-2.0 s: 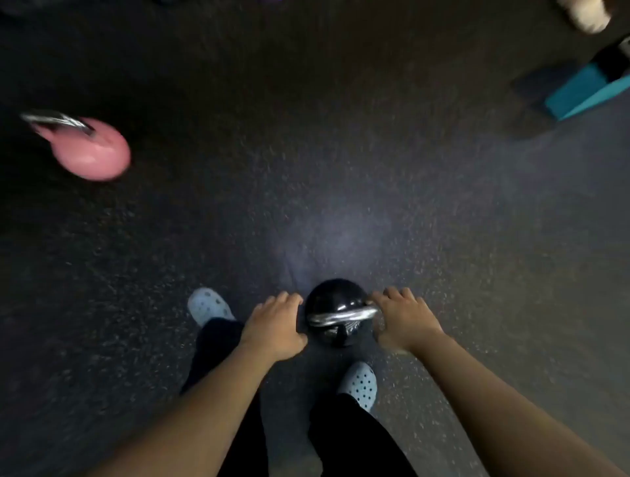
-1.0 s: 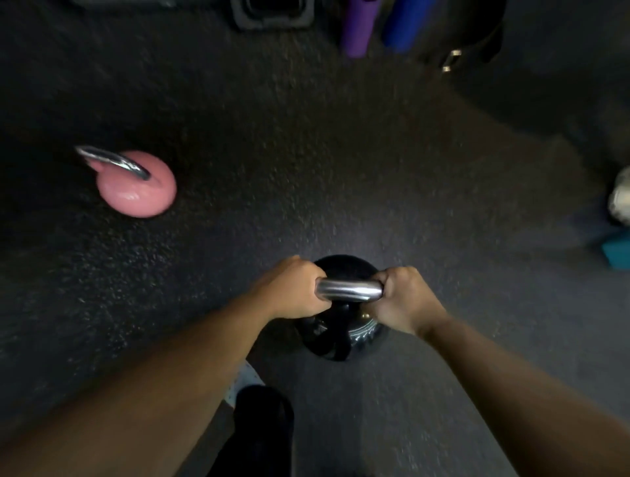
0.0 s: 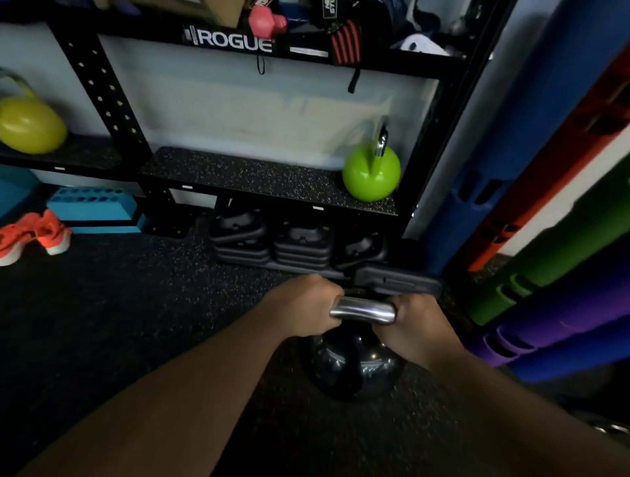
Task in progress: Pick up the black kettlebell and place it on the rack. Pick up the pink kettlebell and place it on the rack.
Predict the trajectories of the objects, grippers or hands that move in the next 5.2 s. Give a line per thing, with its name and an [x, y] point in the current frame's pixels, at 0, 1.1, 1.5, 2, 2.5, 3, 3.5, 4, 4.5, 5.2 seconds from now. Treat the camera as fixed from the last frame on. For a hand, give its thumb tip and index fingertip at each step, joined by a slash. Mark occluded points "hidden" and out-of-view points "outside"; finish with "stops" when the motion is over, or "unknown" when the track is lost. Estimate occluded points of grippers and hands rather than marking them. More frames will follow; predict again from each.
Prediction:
black kettlebell: [354, 352] [306, 164] [309, 165] [313, 159] stops
pink kettlebell: outside outside outside outside outside outside outside [130, 310] [166, 191] [199, 149]
left hand: [334, 316]/[328, 318] [298, 132]/[298, 127] [302, 133]/[302, 123] [219, 178]/[216, 166] [59, 439]/[45, 438] outside outside [88, 292]/[85, 296] [137, 163]/[137, 161] [184, 115]/[180, 110]
right hand: [381, 322]/[389, 330] [320, 134]/[322, 133] [318, 137]/[323, 128] [239, 152]/[232, 143] [92, 369]/[71, 369] outside [132, 463]/[128, 452] [115, 279]/[119, 272] [159, 157]/[161, 159] [198, 114]/[200, 115]

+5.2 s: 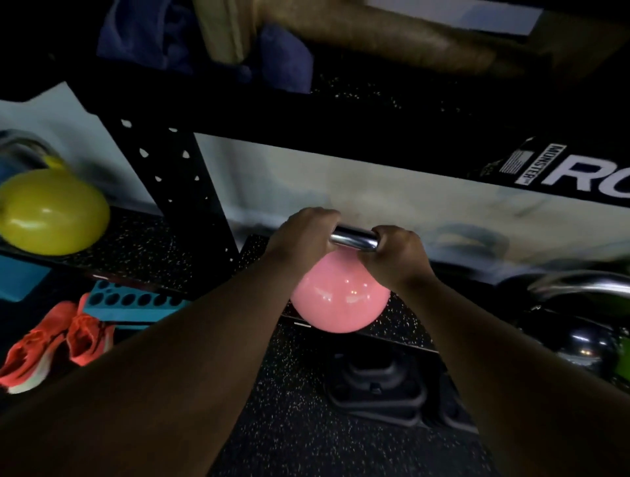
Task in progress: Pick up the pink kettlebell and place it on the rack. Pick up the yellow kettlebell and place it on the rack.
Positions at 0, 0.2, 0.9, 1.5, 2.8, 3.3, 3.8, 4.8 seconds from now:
pink kettlebell: [341, 285] [345, 277] [337, 270] stops
yellow kettlebell: outside outside outside outside outside outside [56, 244] [74, 217]
left hand: [333, 243]/[329, 235] [327, 224]/[327, 216] [160, 384]/[145, 347] outside outside outside [35, 225]/[46, 216] [94, 189]/[97, 166]
right hand: [367, 248]/[364, 244] [362, 229]/[364, 227] [194, 341]/[163, 299] outside outside outside [59, 216]/[72, 207] [98, 194]/[115, 166]

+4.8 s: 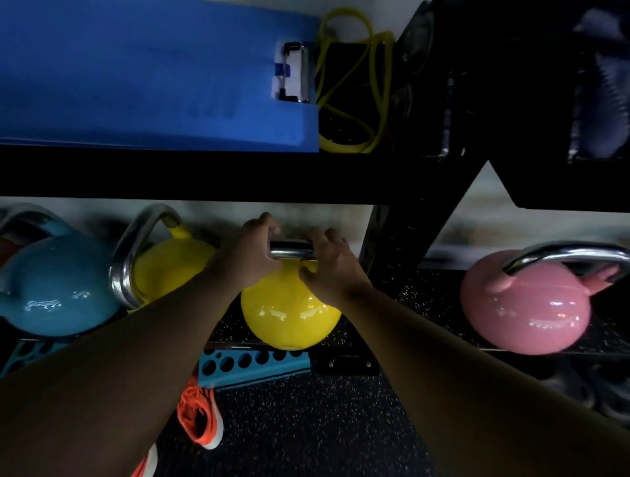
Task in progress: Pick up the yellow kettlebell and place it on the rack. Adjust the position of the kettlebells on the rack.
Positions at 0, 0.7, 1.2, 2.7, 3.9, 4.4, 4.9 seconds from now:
yellow kettlebell: [290, 300] [268, 297] stops
left hand: [276, 260]/[276, 235] [477, 355]/[447, 336] outside outside outside outside [579, 234]/[512, 241]
right hand: [301, 267]/[305, 232] outside outside outside outside outside outside/[625, 238]

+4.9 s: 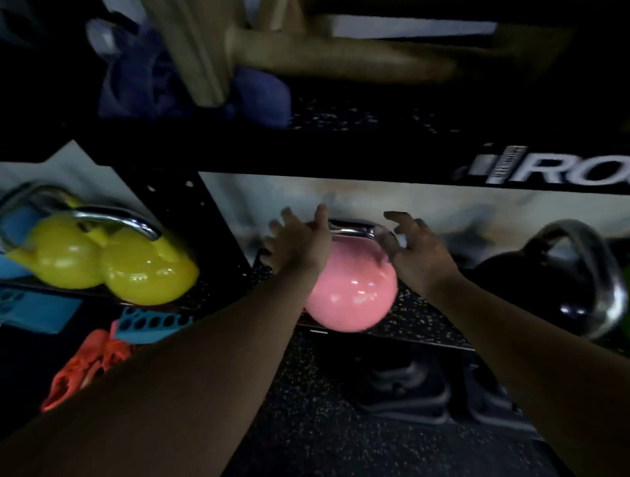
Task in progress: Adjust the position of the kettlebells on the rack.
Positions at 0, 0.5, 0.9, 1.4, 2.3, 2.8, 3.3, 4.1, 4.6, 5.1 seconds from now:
pink kettlebell: [350, 280] [334, 272] [329, 272] [324, 273] [326, 274] [323, 274] [326, 268] stops
left hand: [321, 208]/[290, 216] [312, 195]/[312, 217] [317, 198]/[324, 210] [323, 190]/[331, 199] [324, 190]/[332, 200] [327, 189]/[333, 203] [288, 243]/[284, 229] [70, 201]/[59, 202] [90, 195]/[99, 197] [113, 187]/[126, 183]
right hand: [372, 232]/[381, 216] [341, 229]/[356, 231] [353, 221]/[337, 214] [333, 225]/[336, 211] [337, 226]/[339, 212] [332, 227]/[335, 214] [327, 248]/[346, 221] [81, 224]/[102, 204] [87, 216]/[112, 227] [96, 214]/[109, 206]

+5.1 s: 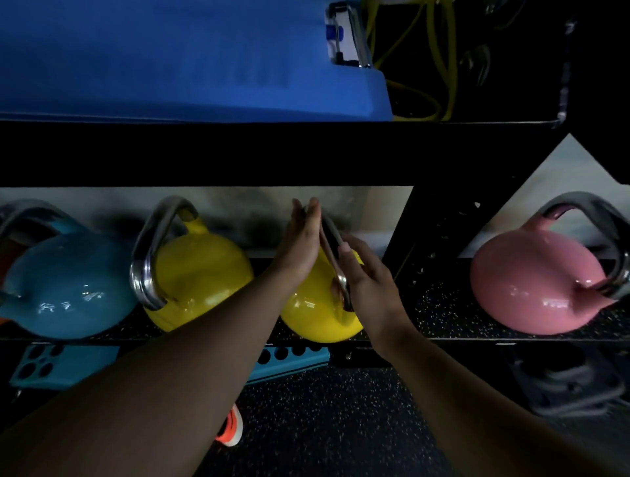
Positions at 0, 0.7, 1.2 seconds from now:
left hand: [315, 205]/[299, 197] [310, 195]/[319, 198] [311, 195]/[317, 201]
right hand: [347, 245]/[337, 232] [328, 239]/[327, 219] [329, 238]/[330, 219]

